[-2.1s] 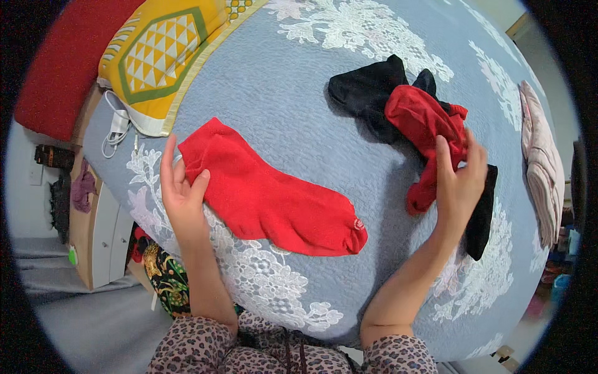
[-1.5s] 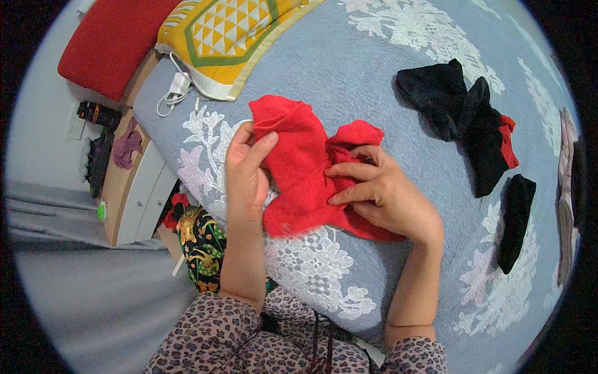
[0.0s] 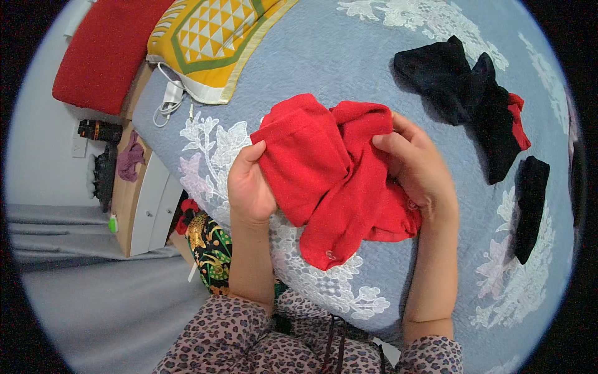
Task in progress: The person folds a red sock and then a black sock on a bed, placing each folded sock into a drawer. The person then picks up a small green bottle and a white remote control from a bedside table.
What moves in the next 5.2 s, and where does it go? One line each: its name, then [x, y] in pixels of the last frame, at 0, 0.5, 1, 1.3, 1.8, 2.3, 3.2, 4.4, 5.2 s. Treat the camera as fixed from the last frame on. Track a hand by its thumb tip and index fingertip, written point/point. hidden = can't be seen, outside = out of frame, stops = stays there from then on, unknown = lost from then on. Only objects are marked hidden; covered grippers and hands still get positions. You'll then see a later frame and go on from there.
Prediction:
red sock with toe emblem: [301, 164] [300, 164] [302, 158] [297, 161] [295, 163] [267, 151] [298, 210] [287, 207] [288, 203]
red sock with gold cuff lettering: [519, 122] [519, 122] [454, 84] [358, 124] [356, 126] [306, 145] [300, 155] [300, 168] [302, 166]
left hand: [255, 143]/[285, 117] [245, 143]/[273, 118] [251, 140]/[281, 113] [251, 143]/[282, 116] [253, 139]/[282, 115] [262, 135]/[286, 119] [255, 137]/[274, 118] [243, 131]/[273, 117] [235, 138]/[260, 113]
right hand: [375, 133]/[365, 125] [520, 139]/[534, 135] [478, 117]/[483, 89] [383, 173]/[366, 163] [368, 172]/[372, 150] [337, 196]/[338, 179] [343, 182]/[325, 146] [337, 188]/[359, 202] [343, 192]/[359, 195]

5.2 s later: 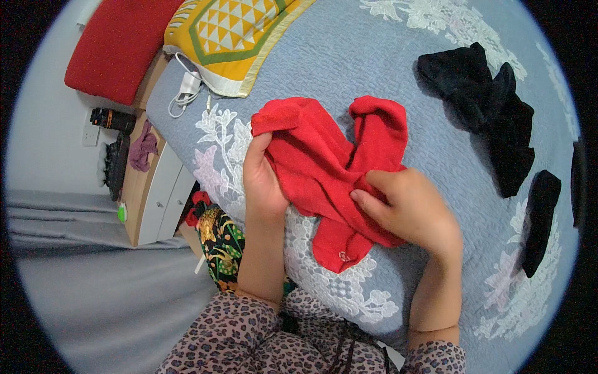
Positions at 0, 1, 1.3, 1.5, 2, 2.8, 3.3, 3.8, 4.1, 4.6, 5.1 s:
red sock with toe emblem: [304, 201] [323, 98] stops
red sock with toe emblem: [377, 150] [396, 175] [393, 191] [359, 184] [288, 176] [301, 204] [275, 200] [262, 194] [249, 208] [247, 213] [303, 196]
red sock with gold cuff lettering: [320, 164] [424, 121] [419, 130] [342, 134] [247, 126] [255, 143] [262, 181] [262, 180] [256, 198] [258, 212] [313, 204]
left hand: [253, 132]/[280, 107] [249, 37]/[245, 34] [354, 122]/[385, 121] [288, 118]/[330, 90] [209, 148]/[234, 116] [219, 166]/[230, 135] [250, 169]/[250, 138] [210, 173]/[206, 141] [208, 176]/[193, 152] [212, 179]/[190, 146] [273, 159]/[267, 141]
right hand: [361, 193]/[376, 197] [455, 101]/[434, 91] [452, 105]/[426, 92] [398, 143]/[372, 117] [352, 192]/[335, 172] [352, 211]/[319, 194] [328, 221]/[307, 203] [334, 228]/[344, 225] [332, 258]/[340, 241] [315, 269]/[332, 255] [346, 223]/[358, 215]

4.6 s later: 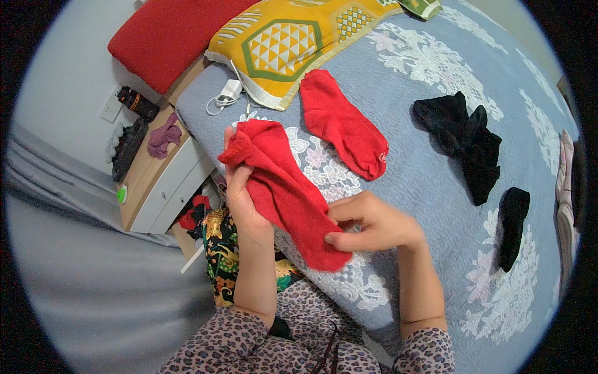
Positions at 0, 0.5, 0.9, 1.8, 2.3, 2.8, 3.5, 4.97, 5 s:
red sock with toe emblem: [280, 192] [320, 191] [317, 168] [290, 146] [295, 139] [297, 142] [301, 153] [300, 118] [300, 118]
red sock with gold cuff lettering: [290, 192] [328, 199] [318, 190] [316, 196] [315, 192] [312, 193] [308, 203] [319, 171] [319, 171]
left hand: [253, 162]/[236, 134] [296, 163]/[294, 148] [284, 156]/[286, 141] [272, 123]/[274, 117] [286, 151]/[278, 140] [278, 143]/[281, 140] [287, 188]/[274, 179] [346, 226]/[345, 206] [354, 233]/[356, 209]
right hand: [331, 241]/[343, 233] [355, 210]/[363, 208] [313, 225]/[314, 220] [322, 195]/[322, 167] [323, 193]/[324, 165] [322, 196]/[320, 166] [321, 198]/[313, 179] [441, 247]/[449, 233] [438, 276]/[446, 263]

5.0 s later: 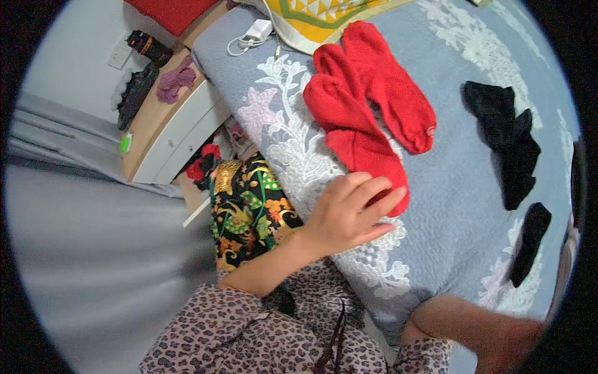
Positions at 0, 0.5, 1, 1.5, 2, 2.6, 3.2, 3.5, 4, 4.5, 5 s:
red sock with toe emblem: [338, 69] [338, 69] [347, 78] [357, 87] [355, 88] [353, 87] [352, 89] [352, 88] [353, 88] [356, 106] [359, 107]
red sock with gold cuff lettering: [357, 133] [375, 151] [367, 163] [356, 157] [356, 151] [354, 154] [353, 142] [352, 141] [349, 138] [352, 156] [353, 156]
left hand: [385, 211]/[394, 185] [391, 231]/[406, 223] [370, 222]/[388, 213] [352, 209]/[355, 197] [358, 196]/[363, 187] [355, 220]/[360, 197] [356, 186]/[357, 172] [354, 185]/[356, 169] [350, 189]/[353, 169] [348, 196]/[343, 180] [363, 78]/[348, 66]
right hand: [491, 294]/[503, 281] [408, 357]/[416, 349] outside/[366, 373] [365, 363]/[378, 355] [376, 344]/[392, 332] [434, 156]/[432, 165] [408, 160]/[404, 167] [421, 162]/[423, 171] [375, 194]/[369, 167] [372, 199]/[373, 181] [370, 196]/[372, 180]

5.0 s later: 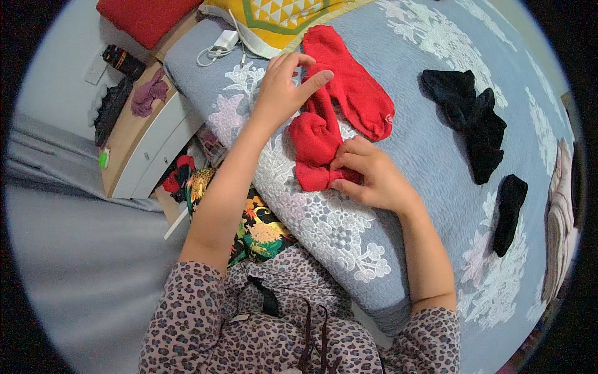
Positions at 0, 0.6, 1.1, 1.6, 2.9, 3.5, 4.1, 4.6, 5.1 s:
red sock with toe emblem: [321, 105] [325, 109] [321, 99] [326, 136] [326, 129] [321, 155] [304, 145] [307, 151] [303, 160]
red sock with gold cuff lettering: [318, 150] [307, 159] [309, 151] [317, 154] [321, 136] [319, 158] [304, 145] [307, 151] [303, 160]
left hand: [322, 76]/[309, 67] [330, 74]/[329, 70] [312, 77]/[304, 73] [329, 119]/[318, 118] [320, 164]/[313, 146] [318, 141]/[313, 126] [321, 171]/[318, 161] [317, 188]/[312, 182] [296, 185]/[284, 164]
right hand: [338, 186]/[338, 170] [336, 199]/[333, 185] [340, 187]/[330, 171] [339, 187]/[327, 172] [337, 171]/[333, 143] [331, 170]/[332, 146] [327, 159]/[326, 152] [315, 165]/[320, 150] [309, 184]/[316, 166]

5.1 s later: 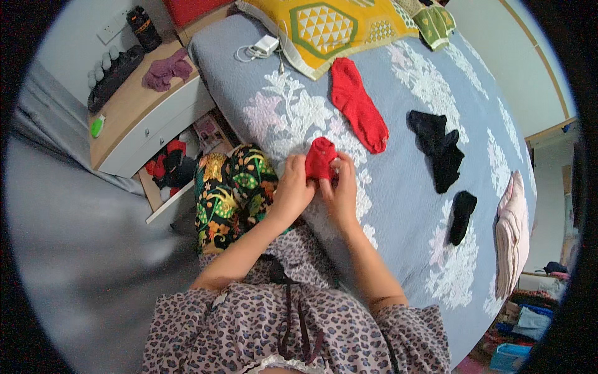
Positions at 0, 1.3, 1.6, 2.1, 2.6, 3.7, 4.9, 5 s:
red sock with toe emblem: [320, 159] [269, 197] [264, 208] [261, 204] [262, 221] [193, 179] hidden hidden
red sock with gold cuff lettering: [320, 159] [269, 197] [264, 208] [261, 204] [262, 221] [193, 179] hidden hidden
left hand: [310, 178]/[305, 159] [249, 181]/[259, 172] [251, 200]/[264, 196] [249, 186]/[252, 174] [251, 185]/[251, 183] [182, 179]/[187, 178] [333, 173]/[345, 158] [333, 173]/[346, 159]
right hand: [323, 177]/[332, 165] [280, 191]/[278, 194] [272, 197]/[272, 202] [267, 189]/[264, 188] [260, 197]/[258, 191] [279, 170]/[271, 164] [387, 147]/[381, 153] [382, 137]/[379, 147]

